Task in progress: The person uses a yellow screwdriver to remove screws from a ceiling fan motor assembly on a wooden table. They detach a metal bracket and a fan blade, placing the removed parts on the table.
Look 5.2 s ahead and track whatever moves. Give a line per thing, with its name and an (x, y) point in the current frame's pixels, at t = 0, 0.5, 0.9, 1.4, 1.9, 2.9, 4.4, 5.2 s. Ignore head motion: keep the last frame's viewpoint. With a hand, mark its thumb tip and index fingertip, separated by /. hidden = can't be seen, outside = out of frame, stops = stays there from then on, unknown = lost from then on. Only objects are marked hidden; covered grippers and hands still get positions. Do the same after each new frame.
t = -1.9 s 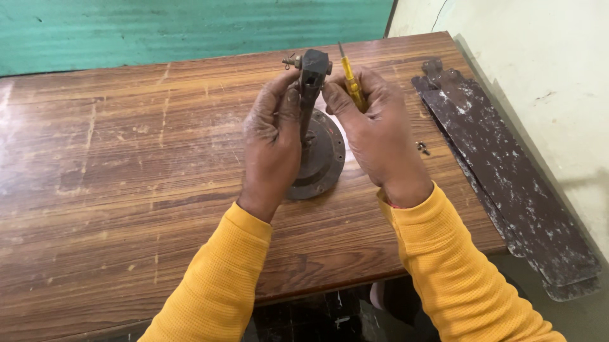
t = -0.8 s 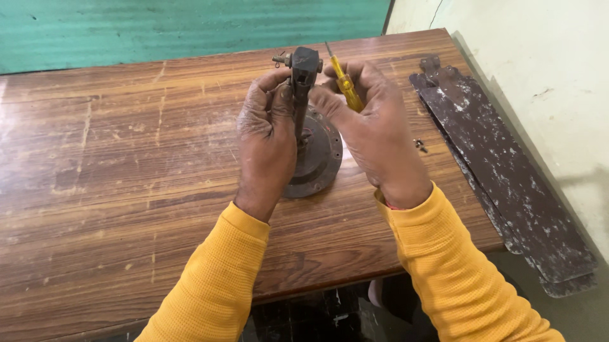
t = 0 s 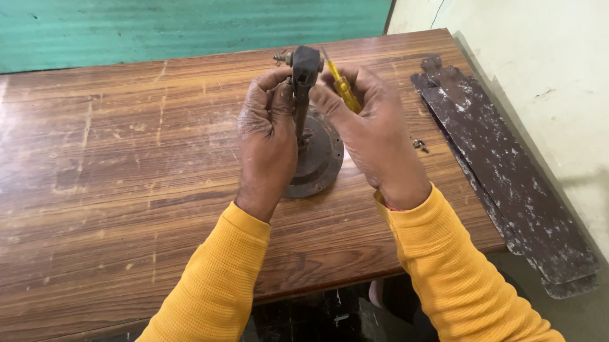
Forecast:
yellow screwdriver: (342, 85) (342, 85) (352, 78) (363, 72) (366, 73) (362, 77) (344, 93) (362, 87)
ceiling fan motor with downrod: (304, 150) (304, 150) (303, 150) (301, 150) (296, 148) (291, 144) stops
black metal shackle bracket: (305, 65) (307, 65) (305, 64) (313, 63) (265, 70) (226, 18) (241, 4) (241, 4)
long metal bolt: (292, 81) (292, 81) (288, 81) (272, 85) (250, 96) (262, 94) (306, 89) (311, 91)
left hand: (290, 89)/(296, 72) (291, 88)/(297, 72) (286, 89)/(292, 73) (260, 88)/(266, 73) (242, 99)/(244, 83) (254, 93)/(264, 85) (287, 90)/(297, 81) (295, 95)/(301, 85)
right hand: (317, 95)/(317, 87) (318, 93)/(317, 87) (322, 92)/(331, 86) (332, 78)/(337, 77) (334, 81)/(343, 74) (333, 84)/(339, 76) (321, 104)/(323, 90) (332, 105)/(336, 93)

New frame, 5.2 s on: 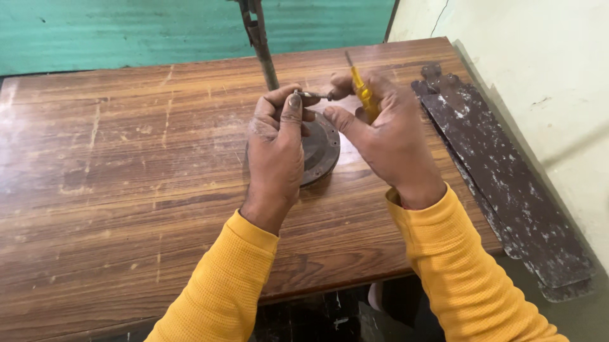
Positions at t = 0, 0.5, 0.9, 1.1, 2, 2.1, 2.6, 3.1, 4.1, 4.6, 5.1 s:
yellow screwdriver: (363, 91) (356, 97) (360, 122) (370, 127) (399, 142) (412, 143) (409, 154) (374, 138) (335, 144) (333, 144) (368, 125)
ceiling fan motor with downrod: (312, 147) (312, 147) (312, 147) (312, 147) (312, 147) (312, 147) (312, 147) (295, 151) (311, 157) stops
black metal shackle bracket: (252, 16) (252, 16) (252, 16) (252, 16) (252, 16) (252, 16) (252, 16) (240, 18) (306, 51) (315, 79) (316, 78)
long metal bolt: (313, 95) (320, 100) (335, 120) (344, 132) (381, 146) (398, 147) (397, 162) stops
left hand: (298, 98)/(303, 89) (309, 104)/(314, 95) (323, 125)/(327, 116) (330, 136)/(334, 128) (339, 162)/(333, 144) (330, 155)/(326, 142) (270, 101)/(236, 68) (280, 107)/(255, 72) (303, 102)/(278, 63) (308, 103)/(307, 82) (297, 95)/(303, 78)
right hand: (334, 109)/(337, 97) (337, 109)/(336, 114) (342, 132)/(341, 128) (350, 141)/(354, 121) (389, 153)/(393, 154) (405, 152)/(409, 149) (398, 161)/(409, 159) (362, 141)/(368, 146) (320, 156)/(317, 116) (319, 153)/(314, 117) (345, 130)/(341, 134)

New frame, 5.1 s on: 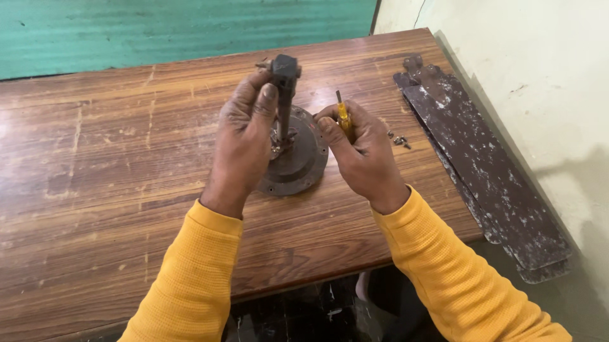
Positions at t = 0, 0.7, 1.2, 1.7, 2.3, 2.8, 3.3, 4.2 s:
yellow screwdriver: (344, 117) (358, 116) (377, 97) (363, 132) (357, 126) (313, 145) (310, 144) (311, 151)
ceiling fan motor with downrod: (287, 150) (289, 150) (294, 150) (291, 150) (285, 151) (277, 149) stops
black metal shackle bracket: (284, 72) (291, 79) (347, 94) (354, 139) (351, 146) stops
left hand: (273, 90)/(279, 73) (283, 97)/(293, 91) (302, 115)/(306, 85) (287, 121)/(289, 106) (296, 120)/(282, 113) (282, 138)/(277, 128) (281, 145)/(272, 138) (281, 137)/(280, 131)
right hand: (321, 123)/(318, 127) (322, 126)/(324, 97) (350, 104)/(342, 99) (359, 142)/(365, 146) (344, 131)/(355, 129) (303, 157)/(305, 136) (298, 154)/(297, 140) (298, 159)/(294, 160)

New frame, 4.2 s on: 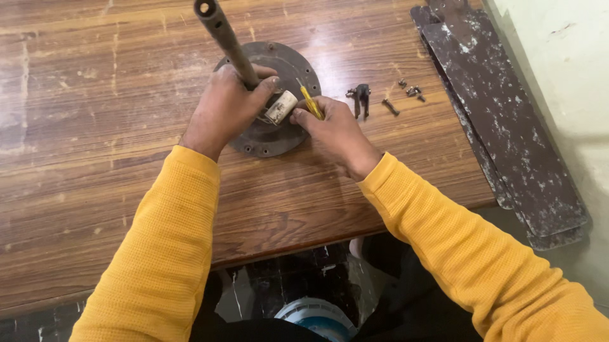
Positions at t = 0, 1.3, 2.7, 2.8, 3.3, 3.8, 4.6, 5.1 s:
yellow screwdriver: (311, 103) (312, 100) (308, 98) (305, 98) (296, 101) (296, 99) (329, 89) (333, 89)
white cylindrical capacitor: (281, 106) (283, 108) (284, 102) (281, 101) (280, 99) (276, 93) (271, 72) (271, 72)
left hand: (274, 84)/(273, 77) (274, 89)/(282, 89) (279, 91)/(278, 73) (275, 86)/(276, 72) (270, 73)/(271, 75) (275, 76)/(276, 75) (260, 64)/(232, 36) (206, 98)/(206, 96)
right hand: (296, 112)/(290, 113) (297, 105)/(290, 100) (288, 112)/(292, 99) (284, 119)/(293, 95) (282, 115)/(293, 82) (287, 107)/(293, 79) (313, 97)/(324, 74) (315, 91)/(327, 89)

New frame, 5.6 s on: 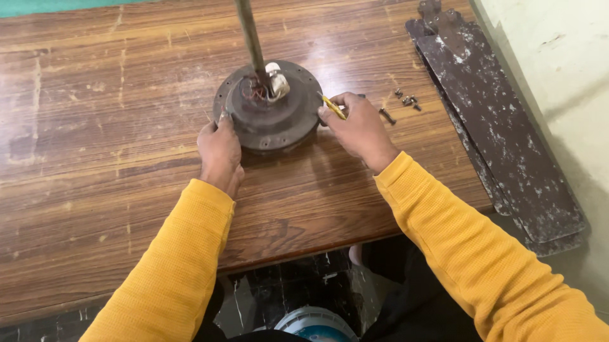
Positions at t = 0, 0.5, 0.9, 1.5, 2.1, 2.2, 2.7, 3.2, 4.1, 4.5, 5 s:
yellow screwdriver: (333, 106) (332, 106) (340, 100) (291, 191) (280, 207) (281, 206) (310, 189) (489, 91) (504, 113) (416, 241) (394, 247)
brown paint-speckled fan blade: (501, 128) (501, 128) (501, 128) (501, 128) (501, 128) (501, 128) (501, 128) (498, 129) (505, 141) (422, 254) (407, 255)
left hand: (228, 114)/(234, 117) (242, 126)/(233, 128) (247, 132)/(232, 127) (262, 133)/(231, 123) (259, 129)/(232, 120) (260, 129)/(232, 119) (259, 128)/(232, 119) (262, 130)/(232, 119) (261, 135)/(233, 124) (259, 136)/(233, 125) (262, 135)/(266, 142)
right hand: (322, 110)/(330, 107) (318, 110)/(330, 105) (334, 108)/(340, 110) (293, 201)/(296, 186) (283, 222)/(283, 200) (285, 222)/(285, 200) (323, 196)/(322, 196) (457, 105)/(489, 105) (463, 147)/(502, 114) (385, 267)/(417, 250) (370, 271)/(396, 243)

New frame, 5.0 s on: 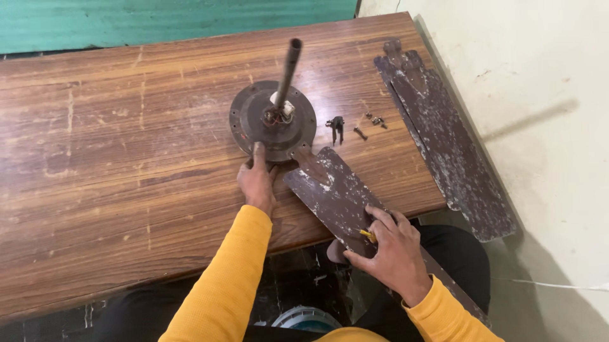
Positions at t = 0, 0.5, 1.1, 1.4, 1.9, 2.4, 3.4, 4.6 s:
yellow screwdriver: (368, 235) (369, 233) (363, 234) (362, 233) (365, 234) (365, 235) (368, 232) (383, 162)
left hand: (258, 146)/(261, 152) (284, 149)/(285, 151) stops
right hand: (350, 255)/(370, 231) (350, 253)/(372, 231) (347, 256)/(367, 229) (349, 256)/(369, 229) (349, 257)/(368, 228) (348, 258)/(368, 229) (353, 257)/(371, 227) (379, 167)/(387, 160)

